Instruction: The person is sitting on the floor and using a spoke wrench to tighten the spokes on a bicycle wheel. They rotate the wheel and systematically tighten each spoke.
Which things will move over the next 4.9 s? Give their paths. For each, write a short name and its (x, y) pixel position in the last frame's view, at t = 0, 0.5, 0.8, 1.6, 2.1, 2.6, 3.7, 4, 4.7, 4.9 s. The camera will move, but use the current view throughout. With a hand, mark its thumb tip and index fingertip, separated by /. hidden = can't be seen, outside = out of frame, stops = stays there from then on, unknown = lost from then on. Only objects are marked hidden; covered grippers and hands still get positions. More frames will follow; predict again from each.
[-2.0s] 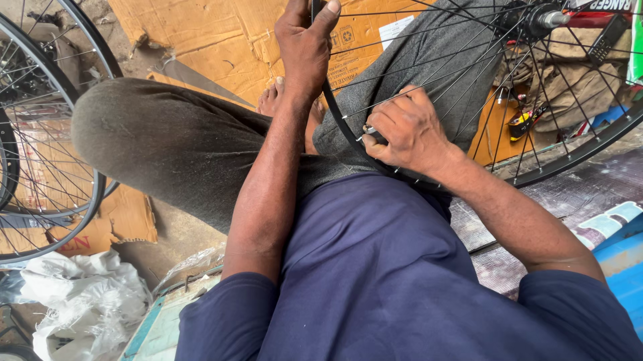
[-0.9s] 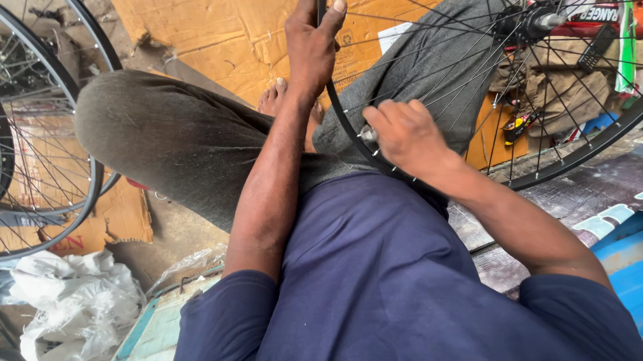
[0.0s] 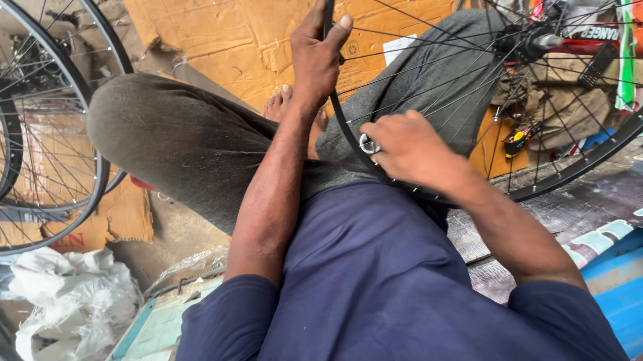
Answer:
silver ring spoke wrench: (370, 143) (368, 146) (366, 141) (358, 134) (358, 140) (363, 136) (356, 123) (361, 134) stops
left hand: (347, 21)/outside (344, 21)/outside (342, 22)/outside (339, 18)/outside (338, 28)/outside (338, 21)/(335, 30) (349, 19)/(337, 16) (339, 20)/(334, 25) (338, 24)/(331, 6) (341, 25)/outside
right hand: (379, 158)/(368, 132) (377, 141)/(367, 130) (375, 156)/(370, 146) (367, 128)/(366, 122) (362, 146)/(356, 132) (371, 140)/(370, 122) (360, 124)/(353, 112) (374, 127)/(364, 118) (370, 128)/(362, 124) (372, 152)/(364, 138)

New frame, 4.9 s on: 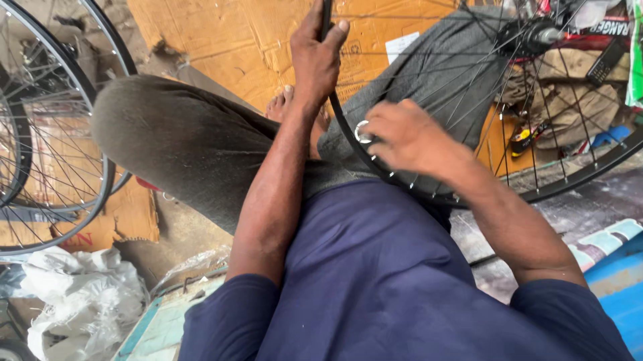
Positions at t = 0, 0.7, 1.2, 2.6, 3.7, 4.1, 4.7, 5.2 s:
left hand: (344, 23)/outside (345, 22)/outside (346, 20)/outside (337, 21)/(328, 12) (335, 13)/(329, 17) (339, 13)/(339, 21) (343, 15)/(338, 17) (342, 15)/outside
right hand: (375, 151)/(367, 136) (380, 142)/(378, 131) (375, 145)/(372, 134) (370, 128)/(363, 122) (376, 157)/(375, 144) (365, 127)/(357, 119) (374, 132)/(364, 116) (371, 140)/(362, 123)

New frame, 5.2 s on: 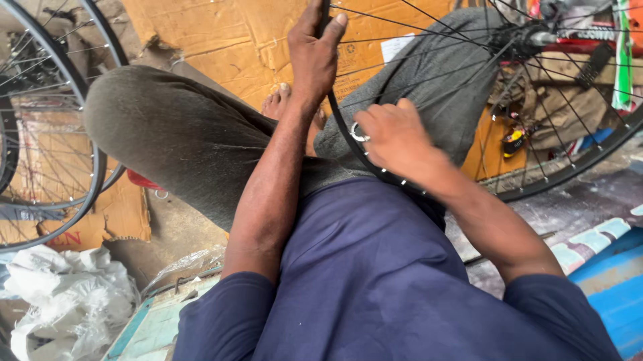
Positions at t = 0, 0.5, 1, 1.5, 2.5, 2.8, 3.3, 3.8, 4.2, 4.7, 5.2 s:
silver ring spoke wrench: (360, 132) (366, 131) (368, 127) (354, 121) (356, 131) (358, 130) (360, 131) (381, 104) (359, 121) (355, 129) (360, 127)
left hand: (342, 17)/outside (347, 19)/(341, 9) (349, 13)/(335, 18) (336, 17)/(325, 3) (332, 26)/(322, 8) (336, 26)/(324, 6) (343, 22)/(330, 9) (335, 15)/(329, 26) (339, 14)/(331, 25) (342, 19)/(333, 2) (342, 20)/outside
right hand: (368, 141)/(360, 123) (371, 140)/(372, 121) (371, 145)/(374, 133) (362, 130)/(358, 119) (363, 148)/(355, 122) (366, 147)/(357, 119) (371, 126)/(362, 111) (389, 120)/(385, 109) (369, 132)/(365, 123) (367, 122)/(360, 113) (369, 140)/(356, 116)

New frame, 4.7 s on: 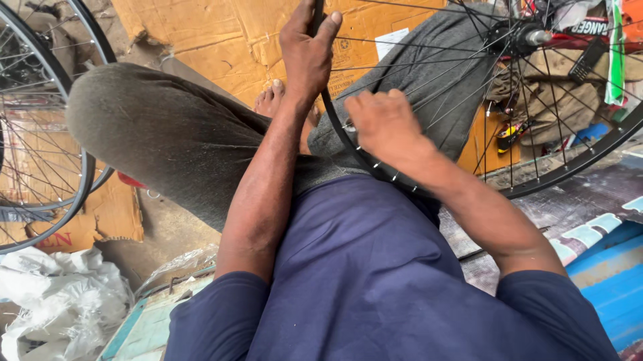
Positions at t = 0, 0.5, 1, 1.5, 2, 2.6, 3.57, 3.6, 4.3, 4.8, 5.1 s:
silver ring spoke wrench: (350, 126) (354, 125) (355, 127) (350, 114) (351, 117) (348, 115) (345, 117) (348, 118) (359, 141) (363, 142) (383, 93)
left hand: (336, 14)/outside (336, 15)/outside (338, 17)/(322, 1) (336, 8)/(326, 22) (335, 9)/outside (334, 13)/outside (334, 12)/outside (334, 11)/outside (338, 8)/(329, 21) (336, 11)/(329, 20) (336, 11)/(324, 5)
right hand: (362, 119)/(355, 110) (364, 138)/(351, 113) (367, 144)/(361, 131) (356, 115)/(347, 106) (357, 134)/(349, 107) (356, 127)/(354, 118) (353, 125)/(348, 110) (353, 130)/(347, 110) (366, 155)/(362, 145) (377, 149)/(367, 141) (390, 112)/(391, 99)

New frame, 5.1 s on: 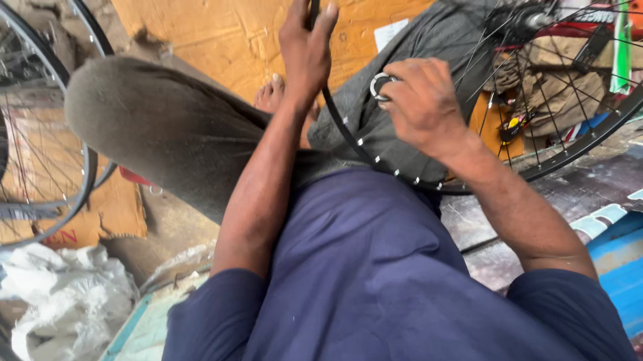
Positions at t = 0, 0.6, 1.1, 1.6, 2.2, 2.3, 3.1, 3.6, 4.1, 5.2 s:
silver ring spoke wrench: (382, 87) (357, 124) (359, 128) (358, 130) (359, 130) (358, 126) (348, 120) (354, 122) (349, 124) (349, 105)
left hand: (331, 7)/(320, 2) outside/(323, 8) (328, 1)/outside (327, 1)/outside (326, 5)/outside (326, 4)/outside (323, 4)/outside (324, 10)/outside (325, 8)/outside (334, 4)/outside
right hand: (389, 105)/(389, 93) (363, 126)/(357, 117) (368, 139)/(357, 116) (369, 121)/(360, 116) (368, 135)/(362, 126) (365, 140)/(360, 129) (360, 121)/(357, 114) (364, 128)/(364, 112) (361, 120)/(358, 114) (354, 121)/(351, 111)

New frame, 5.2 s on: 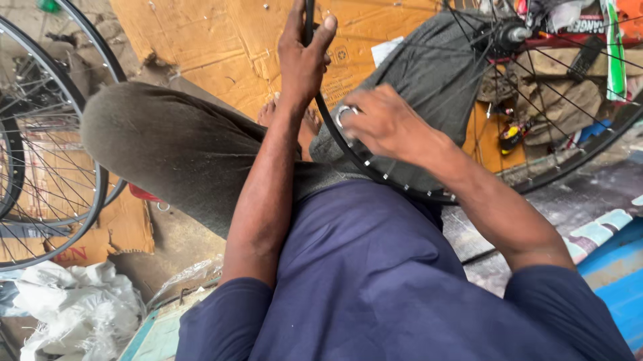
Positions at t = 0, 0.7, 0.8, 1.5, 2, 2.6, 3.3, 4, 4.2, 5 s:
silver ring spoke wrench: (347, 117) (348, 128) (350, 133) (355, 134) (352, 135) (348, 132) (356, 142) (343, 129) stops
left hand: (330, 21)/outside (323, 20)/outside (322, 19)/outside (329, 24)/outside (326, 25)/outside (324, 24)/outside (323, 23)/outside (320, 21)/outside (320, 22)/outside (316, 30)/(298, 4)
right hand: (351, 133)/(348, 123) (359, 136)/(353, 127) (364, 126)/(352, 116) (365, 125)/(352, 117) (362, 144)/(350, 124) (358, 129)/(352, 119) (362, 157)/(360, 146) (355, 127)/(352, 119) (360, 143)/(355, 130) (354, 132)/(352, 117)

